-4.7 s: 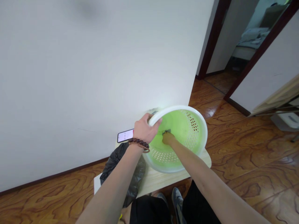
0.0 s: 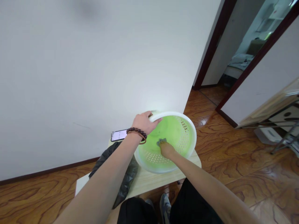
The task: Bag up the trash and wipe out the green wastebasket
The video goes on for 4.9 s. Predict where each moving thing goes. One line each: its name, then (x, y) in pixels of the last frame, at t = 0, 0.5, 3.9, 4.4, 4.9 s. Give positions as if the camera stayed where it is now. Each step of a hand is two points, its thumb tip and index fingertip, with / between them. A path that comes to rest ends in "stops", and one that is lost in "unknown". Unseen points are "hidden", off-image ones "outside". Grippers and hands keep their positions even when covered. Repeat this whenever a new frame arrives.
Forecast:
left hand: (159, 119)/(154, 119) (162, 119)/(167, 108) (167, 121)/(168, 119) stops

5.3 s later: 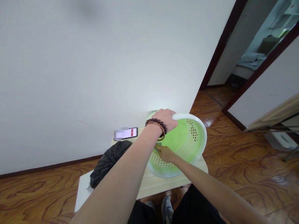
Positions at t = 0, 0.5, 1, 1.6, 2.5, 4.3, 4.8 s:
green plastic wastebasket with white rim: (177, 144) (175, 145) (177, 144) (178, 146) (183, 146) (181, 142) (181, 142)
small gray cleaning cloth: (157, 149) (156, 147) (160, 139) (169, 144) (167, 140) hidden hidden
left hand: (172, 123)/(175, 119) (171, 122)/(172, 119) (172, 121)/(169, 119) (170, 118)/(177, 97) (178, 121)/(181, 119) (174, 119)/(176, 114) (174, 120)/(175, 118)
right hand: (160, 151)/(154, 145) (160, 150)/(155, 145) (158, 146)/(156, 144) (171, 151)/(167, 148) (168, 144)/(165, 141) unknown

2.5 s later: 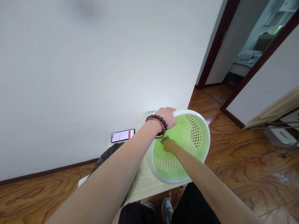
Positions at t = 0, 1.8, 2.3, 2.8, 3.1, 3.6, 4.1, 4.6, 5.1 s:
small gray cleaning cloth: (165, 139) hidden hidden hidden (162, 139) (174, 127) (174, 130) (171, 136) (160, 143)
left hand: (173, 120)/(177, 118) (170, 119)/(172, 114) stops

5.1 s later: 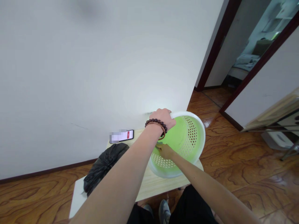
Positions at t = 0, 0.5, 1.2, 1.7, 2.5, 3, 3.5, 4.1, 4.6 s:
green plastic wastebasket with white rim: (177, 144) (171, 150) (178, 155) (172, 148) (177, 143) (177, 143) stops
small gray cleaning cloth: (159, 145) (173, 141) (173, 146) (167, 137) hidden hidden hidden (159, 146) hidden
left hand: (173, 119)/(170, 118) (151, 130)/(145, 114) (176, 125)/(182, 113) (171, 119)/(165, 119) (168, 120)/(171, 119) (165, 123)/(168, 119) stops
right hand: (159, 149)/(155, 148) (172, 149)/(170, 147) (173, 154)/(170, 151) (165, 143)/(165, 142) unknown

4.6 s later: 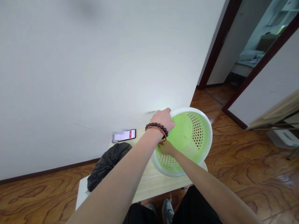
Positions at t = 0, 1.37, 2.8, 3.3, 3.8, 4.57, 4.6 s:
green plastic wastebasket with white rim: (182, 142) (178, 145) (176, 143) (176, 144) (181, 141) (176, 144) (177, 144)
small gray cleaning cloth: hidden (175, 132) (168, 134) (168, 133) (165, 136) (159, 137) (159, 137)
left hand: (169, 122)/(169, 116) (166, 129)/(161, 127) (168, 120)/(168, 116) (163, 121)/(165, 116) (177, 118)/(171, 118) (167, 123)/(178, 104) (167, 123)/(179, 105)
right hand: (162, 144)/(157, 143) (175, 136)/(172, 135) (165, 141)/(164, 138) (169, 138)/(168, 136) (161, 142)/(159, 140) (159, 142)/(156, 139) (159, 142)/(156, 139)

